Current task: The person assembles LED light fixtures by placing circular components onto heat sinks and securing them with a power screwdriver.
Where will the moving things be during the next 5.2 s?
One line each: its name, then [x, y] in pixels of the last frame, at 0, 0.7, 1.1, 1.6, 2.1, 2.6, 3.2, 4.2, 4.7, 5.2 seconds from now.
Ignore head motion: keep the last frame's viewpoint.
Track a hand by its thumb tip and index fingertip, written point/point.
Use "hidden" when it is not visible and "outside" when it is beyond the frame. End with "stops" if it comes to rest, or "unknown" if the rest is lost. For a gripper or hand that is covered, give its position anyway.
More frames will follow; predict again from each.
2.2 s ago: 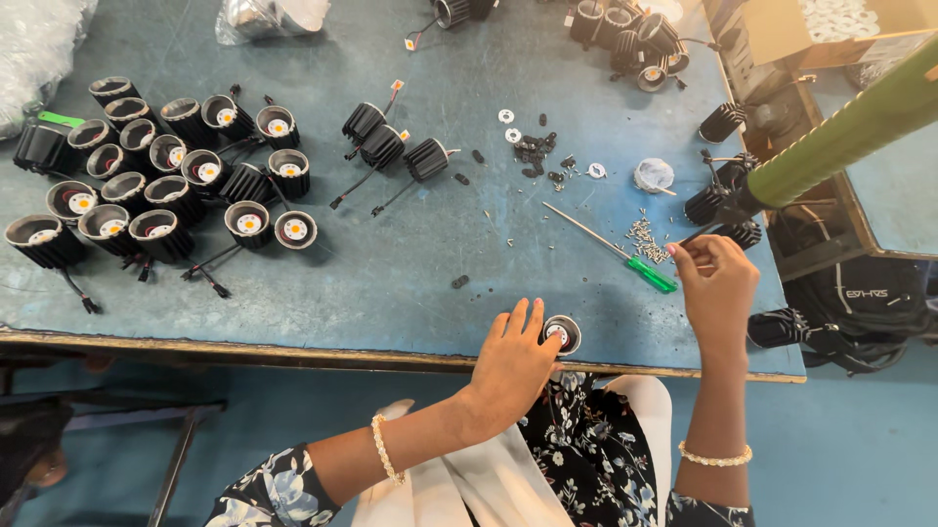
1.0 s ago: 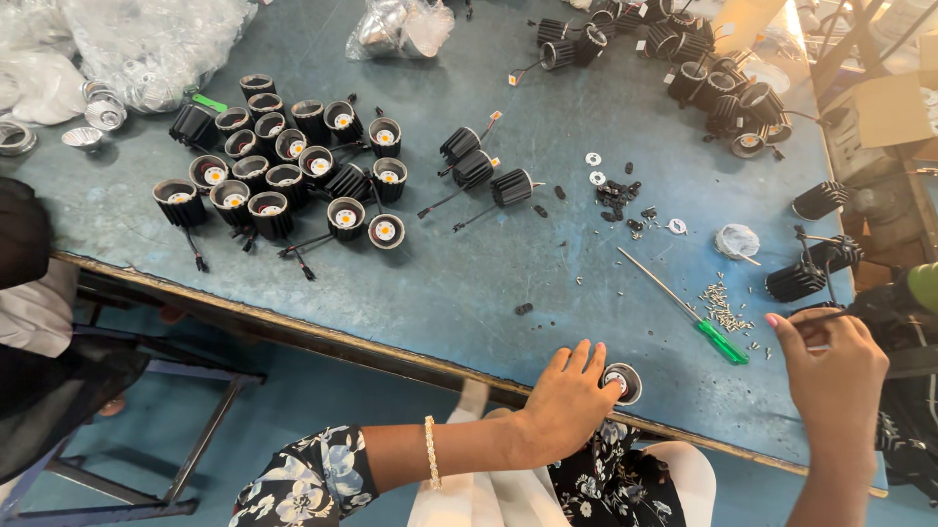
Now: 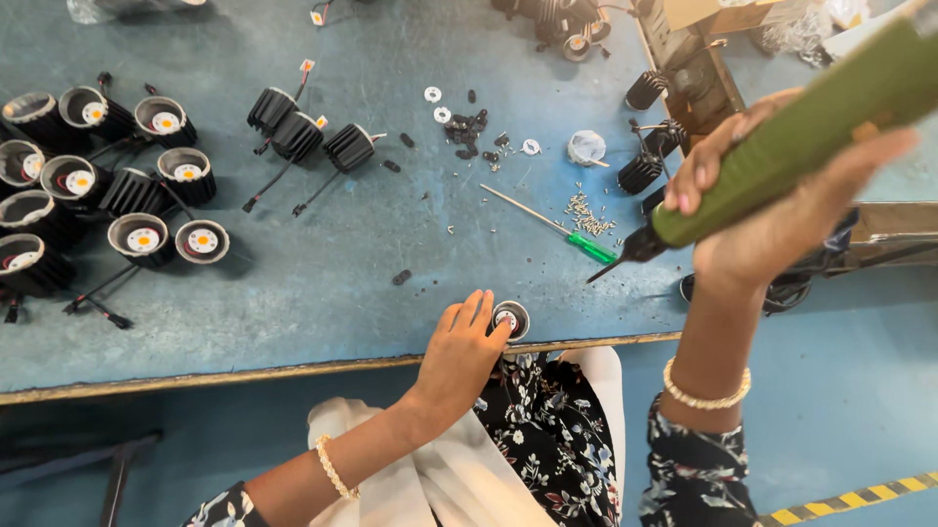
green power screwdriver: [791, 146] [702, 241] [684, 241] [651, 224] [677, 217] [763, 194] [759, 225] [757, 247] [824, 280] [805, 283]
black round LED heat sink housing: [509, 321] [511, 320] [510, 318] [507, 316] [510, 298] [506, 291] stops
left hand: [487, 347]/[499, 320] [484, 345]/[501, 318] [502, 344]/[501, 319] [507, 343]/[501, 326] [515, 325]/[508, 306] [512, 316]/[506, 275] [474, 167]/[460, 159] [500, 156]/[493, 154] [508, 355]/[500, 329] [514, 366]/[500, 339]
right hand: [886, 174]/[744, 164] [726, 299]/[623, 249] [706, 296]/[609, 250] [669, 276]/[587, 246] [712, 264]/[618, 223] [819, 257]/[685, 207] [809, 281]/[677, 229] [805, 298]/[688, 243] [931, 349]/[728, 289] [870, 356]/[687, 296]

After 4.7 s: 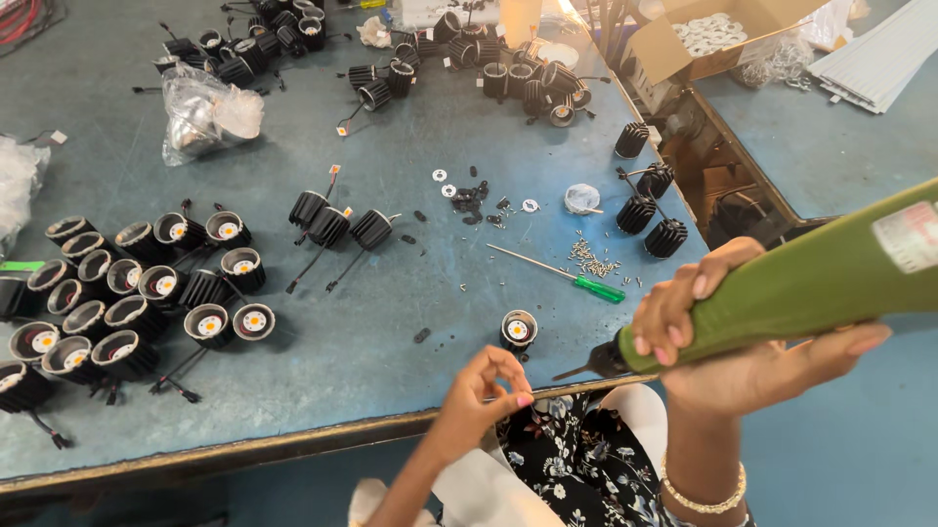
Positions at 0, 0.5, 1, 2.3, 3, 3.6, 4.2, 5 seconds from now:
green power screwdriver: [791, 290] [767, 294] [766, 298] [765, 283] [696, 265] [663, 269] [624, 262] [632, 261]
black round LED heat sink housing: [517, 331] [517, 331] [517, 331] [521, 334] [531, 352] stops
small metal screw: [529, 398] [537, 396] [537, 399] [573, 367] [544, 345] hidden hidden hidden
left hand: [529, 397]/[519, 373] [536, 407]/[520, 382] [542, 405]/[524, 377] [526, 353]/[524, 302] [536, 377]/[531, 350] [538, 381]/[530, 357] [543, 380]/[530, 360] [545, 377]/[529, 359]
right hand: [903, 344]/[710, 309] [834, 356]/[670, 320] [834, 365]/[671, 326] [832, 341]/[694, 299] [726, 316]/[636, 276] [683, 319]/[611, 278] [645, 309]/[581, 274] [656, 308]/[588, 271]

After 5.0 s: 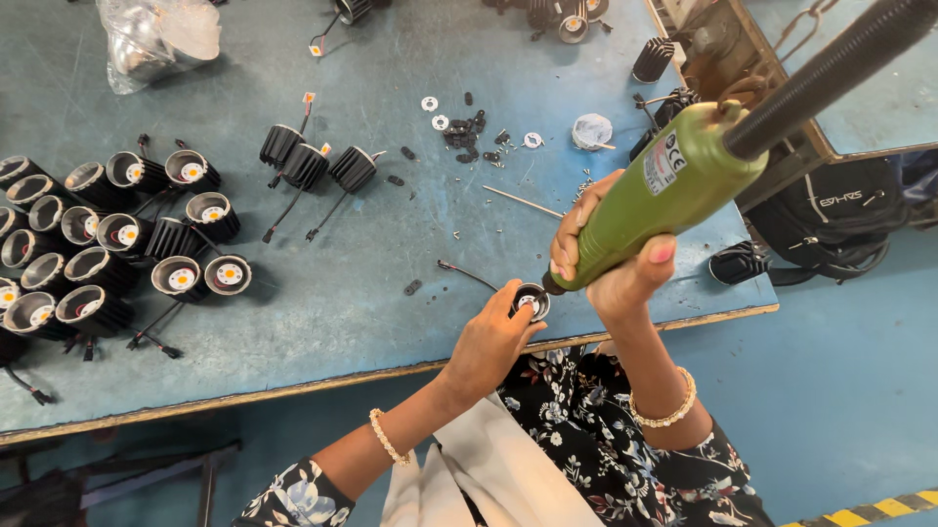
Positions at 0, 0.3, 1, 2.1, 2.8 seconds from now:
green power screwdriver: [649, 202] [648, 200] [650, 214] [624, 213] [616, 202]
left hand: [544, 327]/[527, 308] [541, 326]/[526, 307] [534, 336]/[529, 309] [523, 336]/[514, 304] [537, 328]/[523, 300]
right hand: [675, 258]/[596, 215] [670, 256]/[592, 214] [677, 255]/[598, 222] [657, 258]/[582, 216] [639, 245]/[569, 212]

